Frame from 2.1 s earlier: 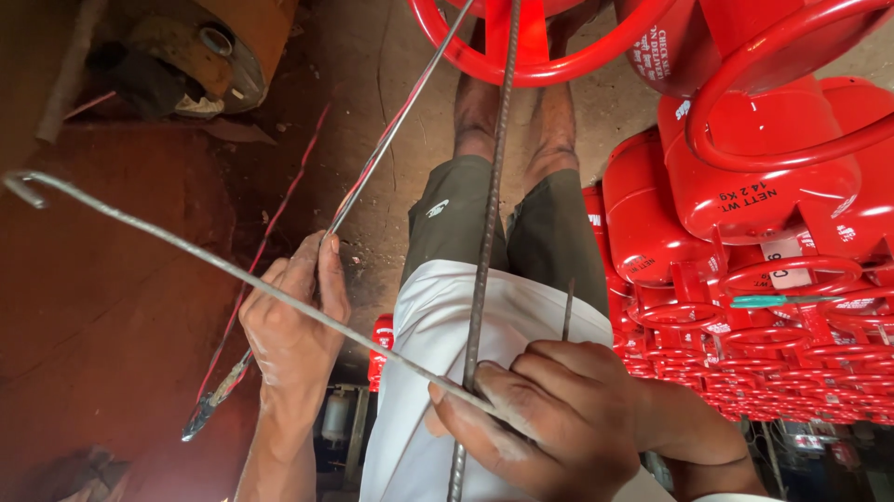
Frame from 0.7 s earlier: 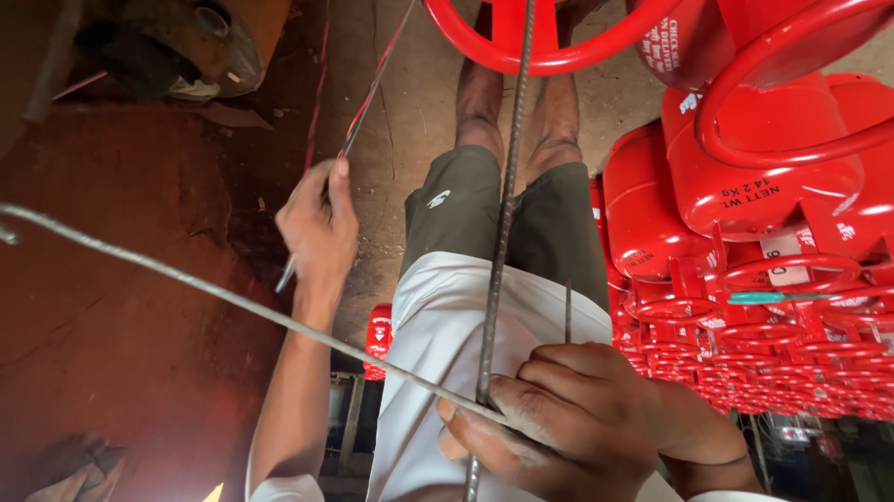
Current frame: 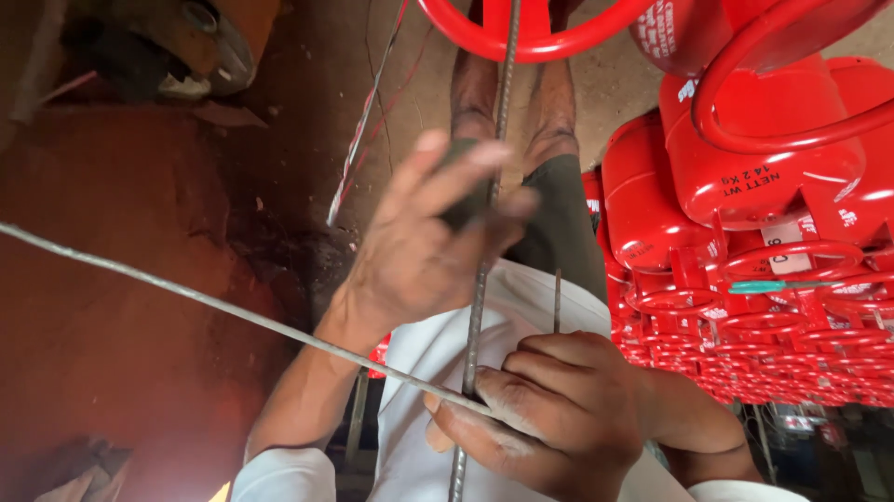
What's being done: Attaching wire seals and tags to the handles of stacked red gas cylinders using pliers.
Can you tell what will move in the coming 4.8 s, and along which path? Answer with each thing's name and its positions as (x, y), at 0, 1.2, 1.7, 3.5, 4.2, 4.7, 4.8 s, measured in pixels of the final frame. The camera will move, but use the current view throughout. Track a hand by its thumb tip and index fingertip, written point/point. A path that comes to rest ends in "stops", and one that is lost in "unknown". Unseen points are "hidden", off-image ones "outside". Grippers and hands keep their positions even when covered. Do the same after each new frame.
ribbed steel rod: (483, 258) (498, 247) (511, 242) (515, 207) (528, 192) stops
thin hooked metal wire: (237, 312) (583, 40) (571, 34) hidden hidden hidden hidden
left hand: (493, 208)/(491, 166) (542, 222)/(532, 201) (536, 215)/(536, 196) (549, 205)/(547, 189) (557, 202)/(559, 185) (558, 194)/(558, 181) (561, 192)/(558, 184)
right hand: (433, 396)/(469, 390) (585, 102)/(592, 69) (560, 93)/(575, 55) (568, 2)/outside outside outside outside

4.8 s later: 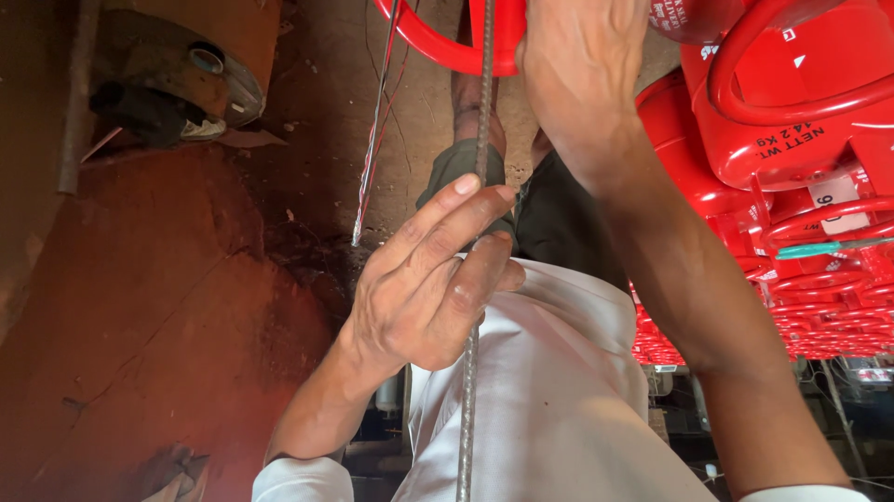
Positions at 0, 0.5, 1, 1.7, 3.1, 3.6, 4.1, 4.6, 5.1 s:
ribbed steel rod: (476, 251) (470, 252) (464, 247) (459, 242) (455, 235) (429, 212) (375, 241) (399, 114) outside
thin hooked metal wire: hidden hidden hidden hidden (536, 14) (532, 9) outside outside outside
left hand: (510, 246)/(500, 245) (505, 248)/(496, 245) (490, 233)/(490, 234) (477, 221)/(482, 231) (485, 238)/(472, 245) (455, 263)/(443, 262) (369, 342)/(346, 349) unknown
right hand: (554, 19)/(545, 8) (557, 27)/(552, 15) (577, 69)/(555, 38) (592, 66)/(557, 14) (568, 85)/(553, 10) (573, 83)/(554, 8) (567, 78)/(557, 15) (569, 66)/outside (563, 58)/outside

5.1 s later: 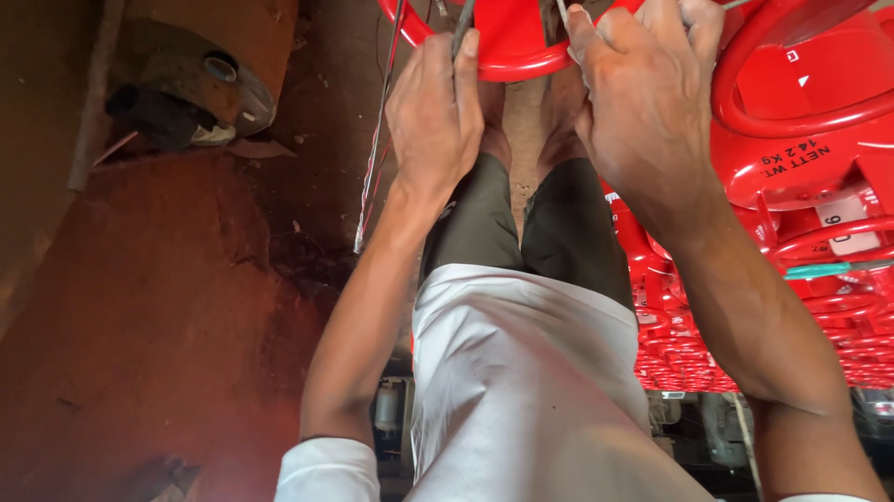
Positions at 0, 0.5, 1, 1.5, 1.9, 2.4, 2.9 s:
ribbed steel rod: (464, 25) (479, 11) (470, 33) (451, 93) stops
left hand: (473, 45)/(463, 48) (484, 30)/outside (478, 45)/(457, 11) (387, 111)/(378, 81) (382, 113)/(373, 81) (391, 104)/(367, 73) (563, 31)/(595, 28)
right hand: (597, 92)/(582, 13) (604, 85)/(584, 8) (613, 79)/(592, 16) (614, 81)/(593, 8) (618, 78)/(595, 12) (621, 86)/(600, 6) (613, 71)/(603, 42)

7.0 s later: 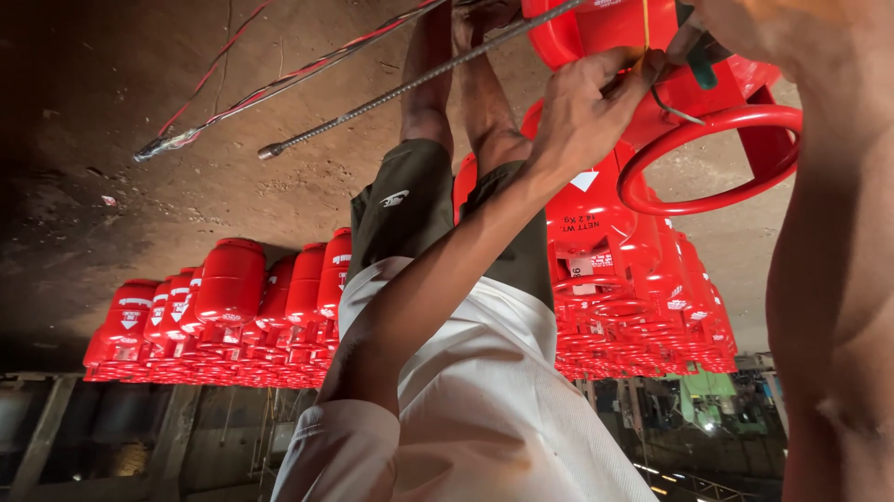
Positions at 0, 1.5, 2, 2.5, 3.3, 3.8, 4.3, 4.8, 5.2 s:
thin hooked metal wire: (647, 49) hidden hidden (680, 31) (687, 6) outside (707, 1) outside (776, 9)
teal-handled pliers: (696, 50) hidden (592, 69) (620, 67) (623, 23) outside outside outside (656, 1)
left hand: (654, 60)/(656, 65) (639, 57)/(629, 67) (662, 49)/(641, 65) (672, 58)/(641, 72) (676, 47)/(650, 52) (689, 48)/(674, 29) (680, 44)/(664, 49) (685, 39)/(634, 67) (732, 77)/(738, 36)

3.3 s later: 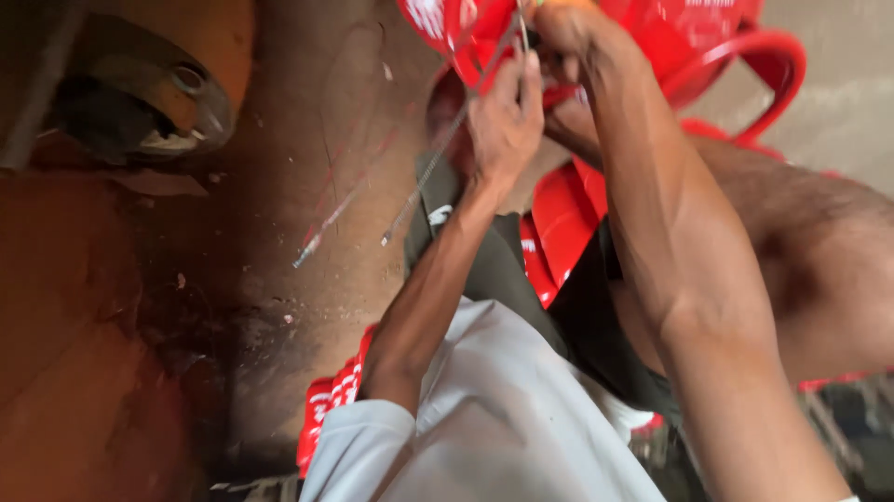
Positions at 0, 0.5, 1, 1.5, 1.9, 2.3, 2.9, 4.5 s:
thin hooked metal wire: (524, 31) (530, 12) (526, 23) (529, 10) (554, 4) (548, 32) (550, 43) (546, 69)
teal-handled pliers: (536, 42) (540, 10) (532, 18) outside (544, 11) (530, 47) (536, 48) (540, 55)
left hand: (534, 63)/(532, 71) (537, 60)/(531, 48) (525, 66)/(534, 65) (524, 62)/(520, 95) (560, 69)/(554, 33) (552, 88)/(535, 108) (546, 88)/(537, 93) (549, 92)/(525, 114)
right hand: (523, 28)/(519, 44) (528, 17)/(522, 24) (521, 17)/(524, 31) (517, 24)/(520, 40) (535, 40)/(518, 59) (535, 23)/(520, 45) (535, 28)/(529, 47) outside

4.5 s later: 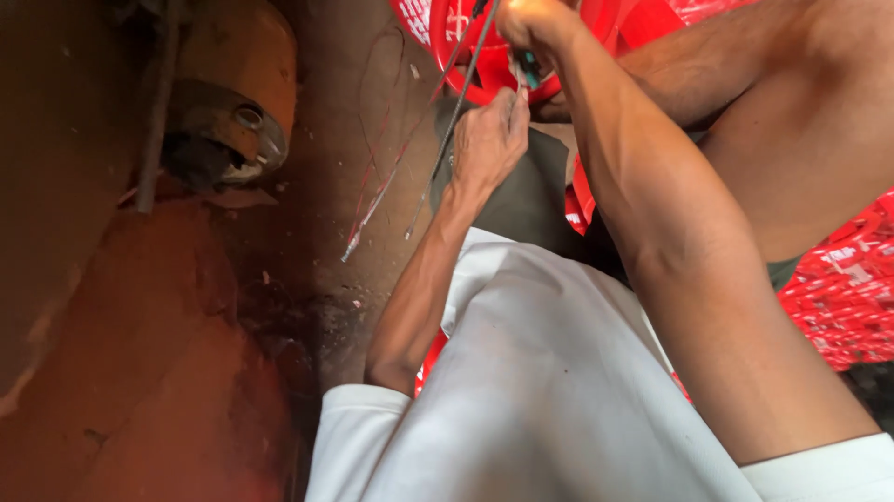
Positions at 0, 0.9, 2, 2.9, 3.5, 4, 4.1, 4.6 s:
ribbed steel rod: (458, 112) (458, 112) (458, 112) (458, 112) (458, 112) (458, 112) (458, 112) (517, 24)
thin hooked metal wire: (520, 77) (500, 46) (498, 54) (508, 45) (494, 37) (506, 32) (512, 51) (511, 22)
teal-handled pliers: (527, 63) (515, 7) (520, 17) (526, 69) outside (530, 62) (532, 73) (570, 76)
left hand: (524, 97)/(508, 118) (506, 87)/(499, 112) (491, 82)/(496, 115) (509, 90)/(499, 116) (497, 89)/(498, 124) (511, 87)/(498, 116) (513, 88)/(498, 117) (502, 54)/(498, 85)
right hand: (515, 0)/outside (529, 61)/(523, 47) (523, 52)/(516, 9) (513, 30)/(512, 39) (522, 31)/outside outside/(510, 47) (513, 29)/(511, 57) (553, 43)/(555, 70)

